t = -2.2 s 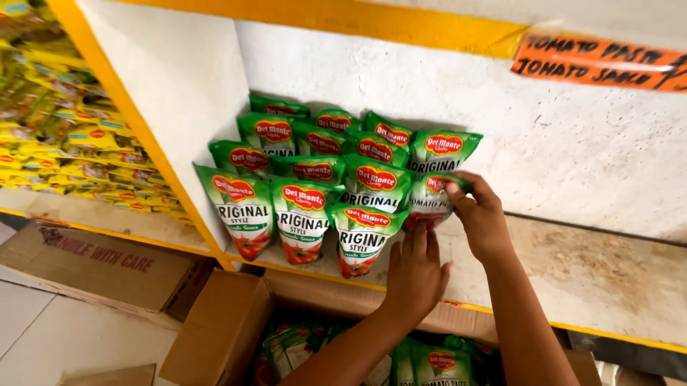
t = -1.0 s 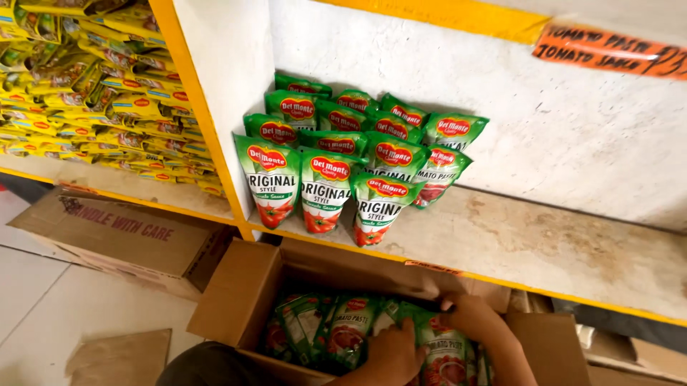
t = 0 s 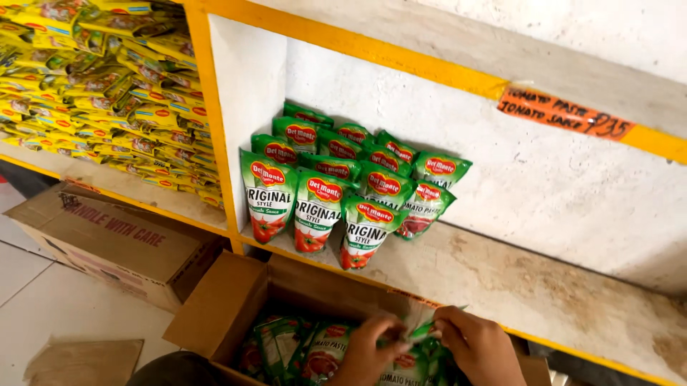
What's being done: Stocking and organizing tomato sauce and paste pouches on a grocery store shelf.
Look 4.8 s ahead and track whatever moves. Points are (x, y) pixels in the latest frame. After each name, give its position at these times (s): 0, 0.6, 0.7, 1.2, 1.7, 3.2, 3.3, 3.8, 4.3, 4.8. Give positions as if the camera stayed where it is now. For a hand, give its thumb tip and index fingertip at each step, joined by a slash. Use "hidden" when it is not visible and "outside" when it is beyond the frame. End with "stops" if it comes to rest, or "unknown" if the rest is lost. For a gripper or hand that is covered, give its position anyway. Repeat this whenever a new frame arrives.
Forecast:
green tomato paste pouch: (421, 330) (438, 233) (438, 235) (428, 218) (425, 216) (444, 204) stops
green tomato paste pouch: (404, 371) (404, 371) (404, 371) (404, 371) (404, 371) (455, 275) (451, 268) (425, 245) (427, 228) (444, 224)
left hand: (408, 346)/(400, 325) (410, 251)/(407, 231) (412, 260)/(405, 234) (413, 279)/(411, 246) (409, 277)/(403, 243) (443, 266)/(437, 251) (443, 271)/(438, 242) (403, 312)/(405, 279) (402, 302)/(398, 259) (397, 301)/(394, 262)
right hand: (442, 323)/(438, 313) (435, 261)/(447, 242) (432, 257)/(447, 240) (427, 256)/(435, 233) (440, 260)/(437, 249) (432, 306)/(440, 296) (433, 299)/(447, 291) (417, 282)/(437, 269) (409, 265)/(427, 251) (420, 271)/(437, 256)

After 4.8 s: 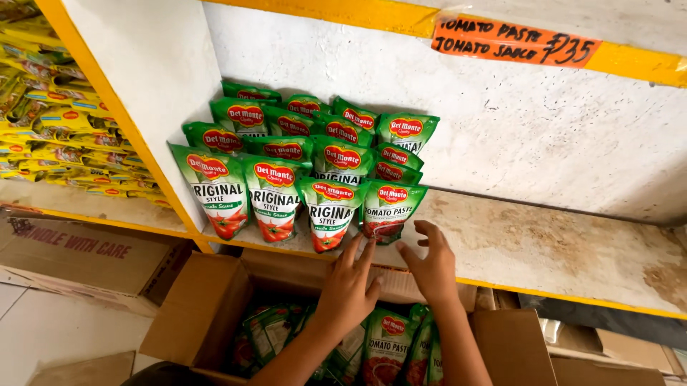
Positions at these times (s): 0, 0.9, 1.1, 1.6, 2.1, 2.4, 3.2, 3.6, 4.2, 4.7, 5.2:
green tomato paste pouch: (388, 346) (418, 279) (410, 238) (391, 230) (389, 229) (386, 234) (390, 227) stops
green tomato paste pouch: (316, 333) (316, 333) (316, 333) hidden hidden hidden (326, 326) (364, 309) (477, 196) (466, 160) (461, 149)
left hand: (379, 280)/(370, 240) (411, 270)/(411, 267) (405, 227)/(405, 226) (377, 266)/(382, 255) (370, 266)/(365, 251) (372, 278)/(365, 258) (337, 356)/(319, 313) (391, 352)/(355, 287) (479, 266)/(461, 215) (460, 216)/(444, 184) (455, 278)/(454, 252)
right hand: (400, 244)/(417, 226) (449, 279)/(441, 260) (393, 276)/(412, 247) (389, 266)/(404, 258) (382, 258)/(399, 251) (392, 268)/(404, 257) (330, 334)/(342, 337) (382, 316)/(385, 303) (479, 214)/(477, 208) (459, 176)/(458, 173) (468, 212)/(471, 205)

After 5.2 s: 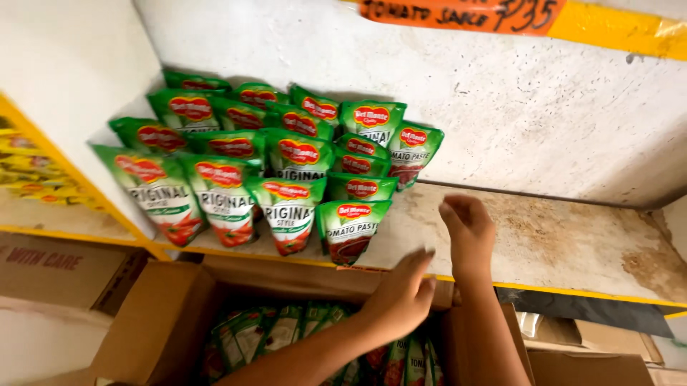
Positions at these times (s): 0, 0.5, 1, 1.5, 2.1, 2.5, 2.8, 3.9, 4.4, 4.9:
green tomato paste pouch: hidden (333, 343) (365, 347) (454, 211) (417, 160) (405, 154) stops
green tomato paste pouch: hidden hidden hidden hidden hidden hidden hidden (314, 339) (311, 372) (462, 222)
green tomato paste pouch: hidden hidden hidden hidden hidden hidden hidden hidden (284, 369) (399, 252)
left hand: (428, 280)/(428, 251) (344, 370)/(338, 348) (365, 364)/(362, 358) (419, 280)/(426, 252) (421, 237)/(413, 197) (419, 283)/(417, 258) (339, 335)/(339, 324) (287, 375)/(279, 371) (317, 336)/(303, 329) (481, 181)/(473, 177)
right hand: (442, 207)/(445, 199) (347, 331)/(335, 316) (396, 343)/(372, 311) (450, 227)/(462, 213) (413, 187)/(435, 163) (426, 229)/(435, 215) (364, 289)/(363, 284) (330, 373)/(322, 338) (378, 343)/(360, 289) (460, 235)/(461, 216)

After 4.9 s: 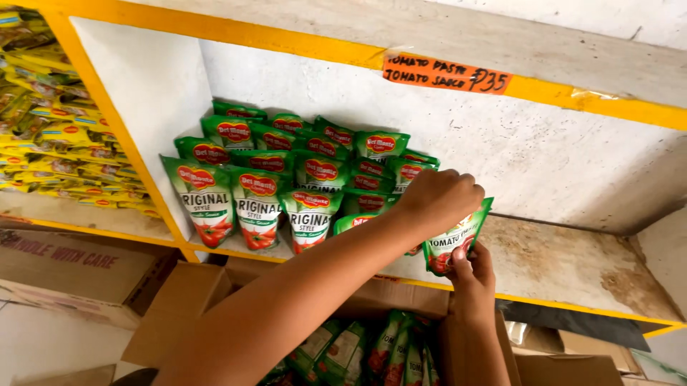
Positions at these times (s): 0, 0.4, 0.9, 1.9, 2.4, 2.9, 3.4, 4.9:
green tomato paste pouch: (352, 224) (352, 224) (352, 224) (352, 224) (356, 235) (357, 234) (352, 225) (333, 205)
green tomato paste pouch: (454, 240) (444, 223) (430, 230) (416, 242) (403, 240) (400, 234) (390, 220) (387, 215)
green tomato paste pouch: (402, 266) (471, 202) (448, 199) (404, 193) stops
left hand: (467, 205)/(461, 202) (444, 191)/(441, 191) (439, 214)/(427, 200) (383, 281)/(386, 272) (353, 284)/(356, 273) (351, 274)/(352, 266) (353, 261)/(353, 255) (272, 356)/(278, 346)
right hand: (453, 253)/(454, 238) (435, 237)/(453, 218) (424, 249)/(431, 228) (413, 264)/(429, 245) (398, 261)/(440, 234) (394, 261)/(422, 242) (377, 249)/(418, 229) (316, 342)/(315, 328)

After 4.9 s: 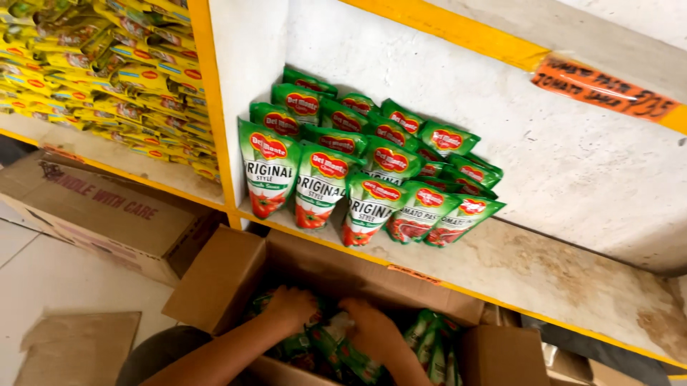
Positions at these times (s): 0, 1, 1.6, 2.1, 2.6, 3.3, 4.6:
green tomato paste pouch: (335, 330) (382, 303) (410, 219) (408, 215) (405, 224) (411, 224) (427, 198)
left hand: (299, 323)/(305, 314) (371, 313)/(365, 279) (431, 260)/(451, 236) (427, 269)/(445, 236) (373, 248)/(377, 219) (375, 250)/(379, 216) (450, 233)/(465, 204)
right hand: (349, 320)/(349, 305) (406, 297)/(397, 283) (464, 231)/(473, 218) (479, 233)/(486, 224) (381, 246)/(417, 231) (400, 248)/(422, 239) (467, 241)/(465, 236)

